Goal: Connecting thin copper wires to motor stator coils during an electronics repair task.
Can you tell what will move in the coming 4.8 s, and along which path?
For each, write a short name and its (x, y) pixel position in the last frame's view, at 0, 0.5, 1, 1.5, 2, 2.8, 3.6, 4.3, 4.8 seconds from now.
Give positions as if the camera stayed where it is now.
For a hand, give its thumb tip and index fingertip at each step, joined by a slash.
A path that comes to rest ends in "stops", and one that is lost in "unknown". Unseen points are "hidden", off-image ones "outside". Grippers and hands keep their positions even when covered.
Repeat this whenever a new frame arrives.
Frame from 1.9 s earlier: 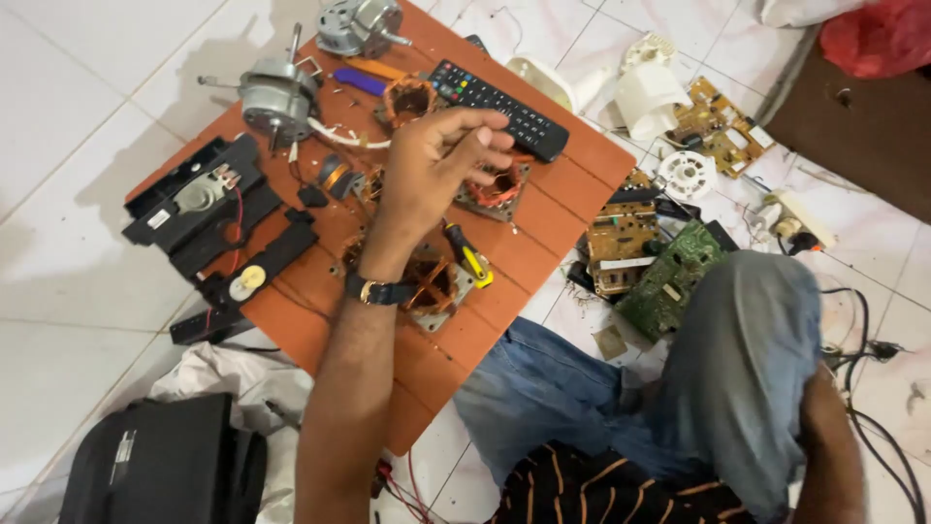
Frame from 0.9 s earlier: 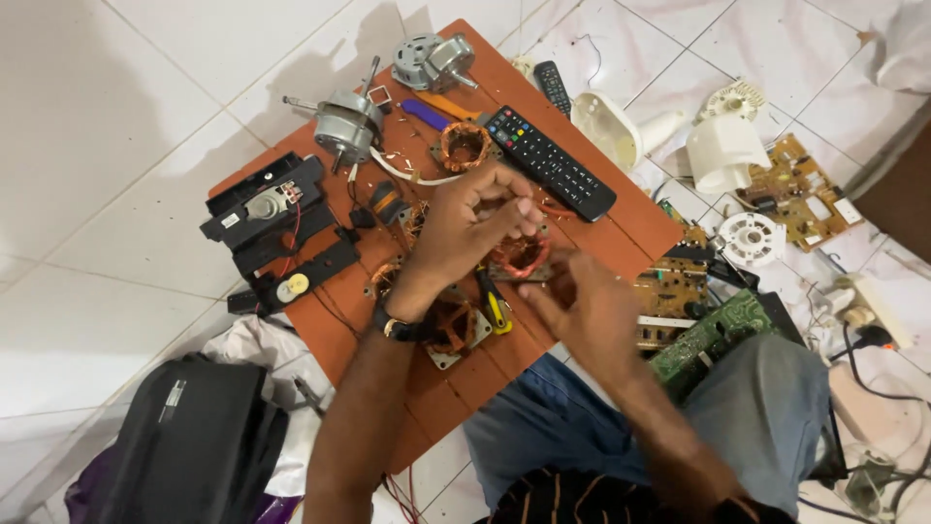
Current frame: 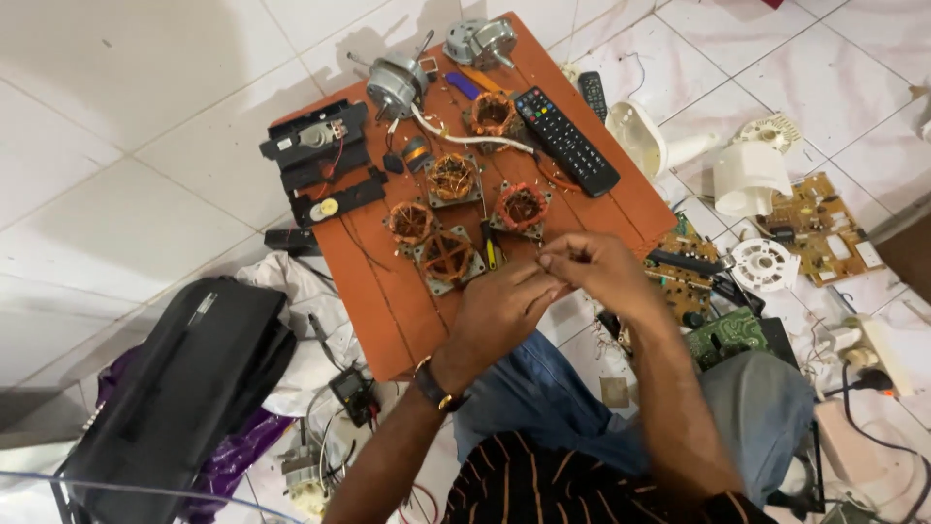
thin copper wire: (547, 265) (536, 223) (540, 207) (528, 215) (523, 219) (532, 210) (530, 216) (524, 220) (517, 230)
left hand: (559, 288)/(565, 280) (506, 235)/(512, 204) (514, 228)/(519, 199) (515, 224)/(515, 217) (513, 226)/(515, 223) (510, 224)/(511, 218) (515, 224)/(516, 213) (512, 219)/(506, 220) (513, 230)/(506, 227)
right hand: (545, 260)/(540, 264) (542, 228)/(544, 220) (550, 196)/(552, 187) (537, 209)/(538, 201) (527, 214)/(530, 216) (542, 203)/(546, 208) (538, 211)/(544, 218) (537, 222)/(553, 214) (519, 233)/(523, 227)

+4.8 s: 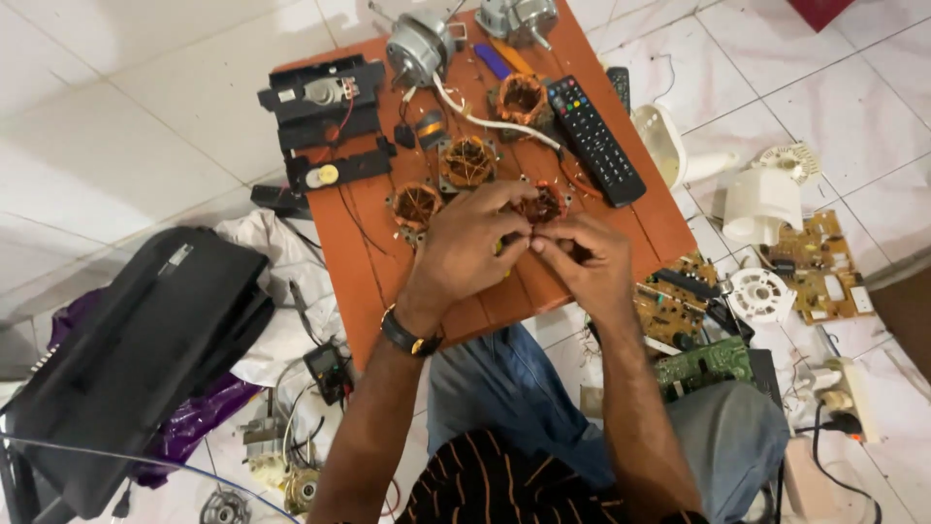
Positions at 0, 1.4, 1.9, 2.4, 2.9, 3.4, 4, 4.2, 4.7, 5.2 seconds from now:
thin copper wire: (531, 237) (545, 217) (536, 216) (534, 215) (533, 215) (534, 217) (539, 227) stops
left hand: (527, 237)/(520, 233) (530, 219)/(524, 219) (525, 209)/(521, 206) (524, 208)/(520, 205) (524, 209)/(520, 205) (522, 214)/(528, 206) (540, 214)/(501, 235) (525, 221)/(523, 223) stops
right hand: (532, 240)/(537, 234) (561, 213)/(565, 224) (548, 218)/(553, 219) (546, 221)/(551, 219) (542, 222)/(546, 218) (541, 224)/(542, 214) (543, 232)/(547, 223) (541, 233)/(544, 221) (540, 231)/(548, 213) (551, 226)/(554, 222)

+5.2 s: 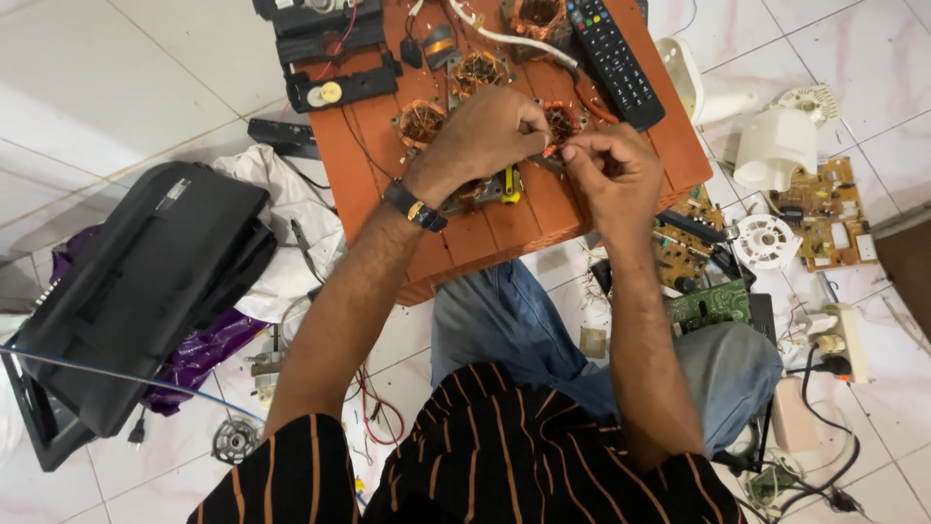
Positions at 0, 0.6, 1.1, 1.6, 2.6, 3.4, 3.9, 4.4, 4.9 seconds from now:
thin copper wire: (557, 147) (561, 147) (559, 158) (555, 160) (557, 168) (551, 170) (563, 166) (567, 167) (546, 162)
left hand: (535, 139)/(536, 146) (544, 139)/(553, 139) (546, 138)/(551, 142) (547, 137)/(550, 139) (541, 160)/(546, 163) (541, 146)/(526, 164) (548, 162)/(543, 168) (548, 160)/(546, 168) (524, 147)/(511, 153)
right hand: (567, 152)/(571, 147) (566, 152)/(570, 150) (567, 162)/(572, 163) (562, 166)/(565, 167) (562, 178)/(567, 183) (554, 184)/(562, 187) (569, 178)/(577, 185) (570, 177)/(580, 182) (556, 185)/(582, 157)

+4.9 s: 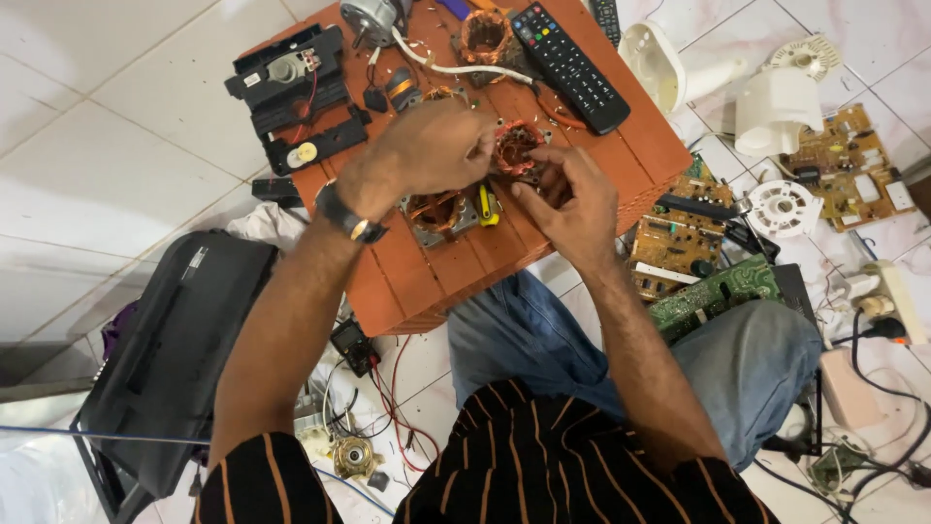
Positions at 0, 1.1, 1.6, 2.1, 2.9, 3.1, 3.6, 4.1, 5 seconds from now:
thin copper wire: (502, 169) (505, 191) (525, 142) (526, 131) (526, 135) (528, 134) (528, 135) (523, 126) (526, 151)
left hand: (478, 158)/(466, 167) (508, 214)/(494, 218) (507, 166)/(515, 125) (507, 172)/(517, 134) (504, 176)/(518, 151) (507, 176)/(517, 160) (509, 175)/(513, 168) (509, 180)/(507, 174) (501, 181)/(499, 170)
right hand: (516, 188)/(535, 157) (514, 193)/(499, 187) (540, 131)/(530, 137) (542, 117)/(533, 122) (549, 120)/(539, 122) (551, 121)/(541, 122) (551, 120)/(542, 119) (536, 111)/(560, 96) (538, 149)/(539, 130)

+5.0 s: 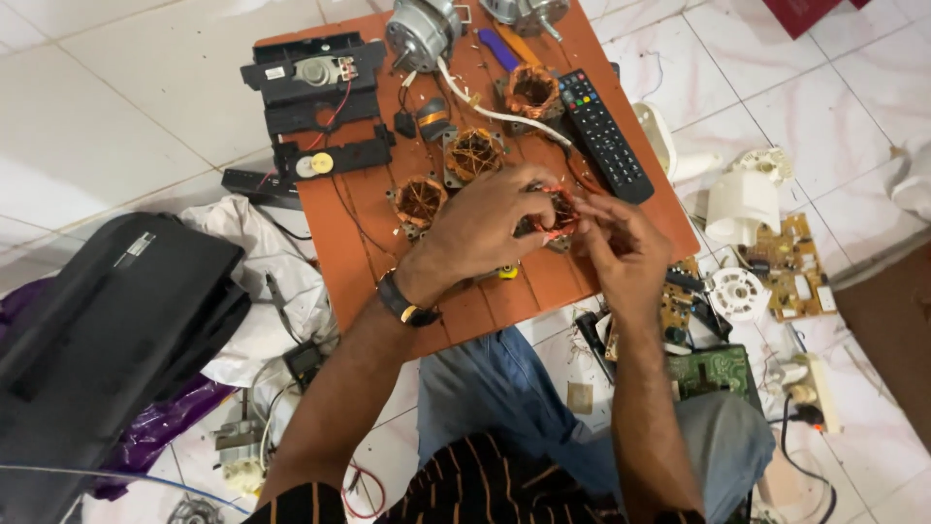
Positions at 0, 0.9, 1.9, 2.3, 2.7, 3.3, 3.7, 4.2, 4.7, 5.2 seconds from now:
thin copper wire: (573, 217) (579, 221) (578, 202) (582, 211) (582, 204) (583, 200) (582, 198) (581, 210) (567, 220) (560, 225)
left hand: (544, 241)/(544, 230) (564, 196)/(570, 184) (553, 201)/(559, 193) (550, 203)/(556, 197) (547, 200)/(557, 194) (548, 197)/(557, 193) (542, 195)/(556, 189) (544, 196)/(552, 195) (542, 193)/(547, 195) (540, 194)/(540, 198)
right hand: (583, 217)/(588, 200) (593, 214)/(594, 213) (590, 198)/(595, 192) (589, 204)/(597, 196) (592, 197)/(600, 196) (591, 195)/(602, 192) (592, 194)/(601, 189) (594, 206)/(604, 199) (572, 226)/(581, 212) (567, 231)/(575, 216)

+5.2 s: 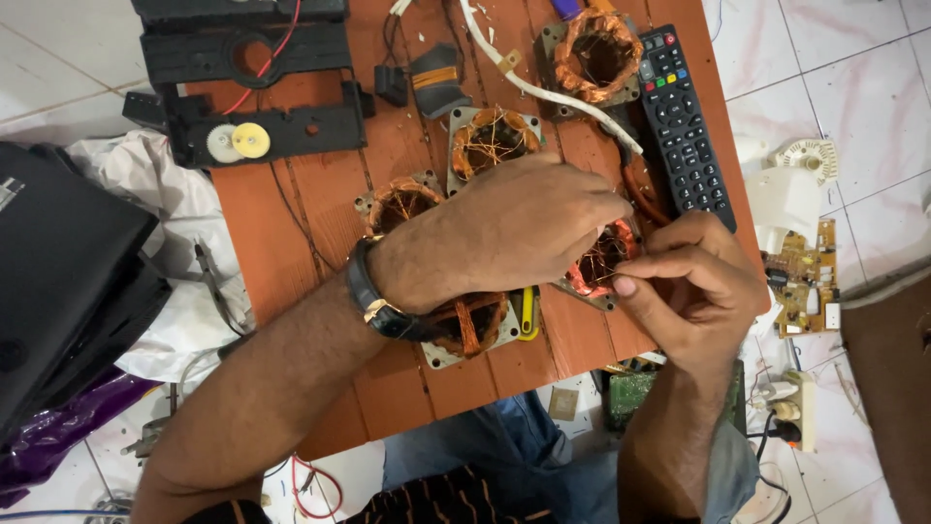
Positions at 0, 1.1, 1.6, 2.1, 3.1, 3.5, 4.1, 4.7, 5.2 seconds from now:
thin copper wire: (610, 275) (639, 278) (581, 342) (645, 310) (649, 225) (644, 226) (662, 249) (641, 233) (642, 229)
left hand: (591, 227)/(589, 232) (593, 229)/(606, 223) (599, 227)/(624, 201) (624, 310)/(605, 304) (637, 209)/(643, 199) (632, 216)/(633, 209) (643, 261)/(704, 209) (626, 248)/(662, 236) (638, 237)/(665, 218)
right hand: (615, 281)/(632, 263) (657, 287)/(670, 279) (578, 377)/(588, 372) (657, 309)/(677, 311) (666, 234)/(678, 224) (665, 224)/(716, 202) (689, 226)/(715, 228) (649, 237)/(657, 226) (629, 235)/(646, 224)

